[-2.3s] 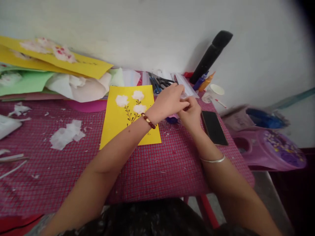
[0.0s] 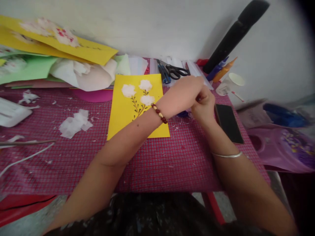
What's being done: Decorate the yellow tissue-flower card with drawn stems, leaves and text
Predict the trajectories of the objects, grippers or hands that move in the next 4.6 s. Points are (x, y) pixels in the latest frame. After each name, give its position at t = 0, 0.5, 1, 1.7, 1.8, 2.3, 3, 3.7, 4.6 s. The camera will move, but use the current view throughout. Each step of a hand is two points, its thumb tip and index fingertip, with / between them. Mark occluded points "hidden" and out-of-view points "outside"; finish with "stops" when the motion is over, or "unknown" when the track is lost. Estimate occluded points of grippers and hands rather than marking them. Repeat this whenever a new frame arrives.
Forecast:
small clear squeeze bottle with pink nozzle: hidden hidden hidden (176, 78) (185, 73) (210, 89) (211, 96) (211, 84) (199, 96)
left hand: (194, 92)/(197, 93) (195, 91)/(200, 95) (197, 90)/(201, 89) (174, 72)/(172, 69) (174, 69)/(171, 68) (187, 81)/(184, 78) (164, 51)/(162, 49) (186, 75)/(189, 73) (188, 72)/(193, 71)

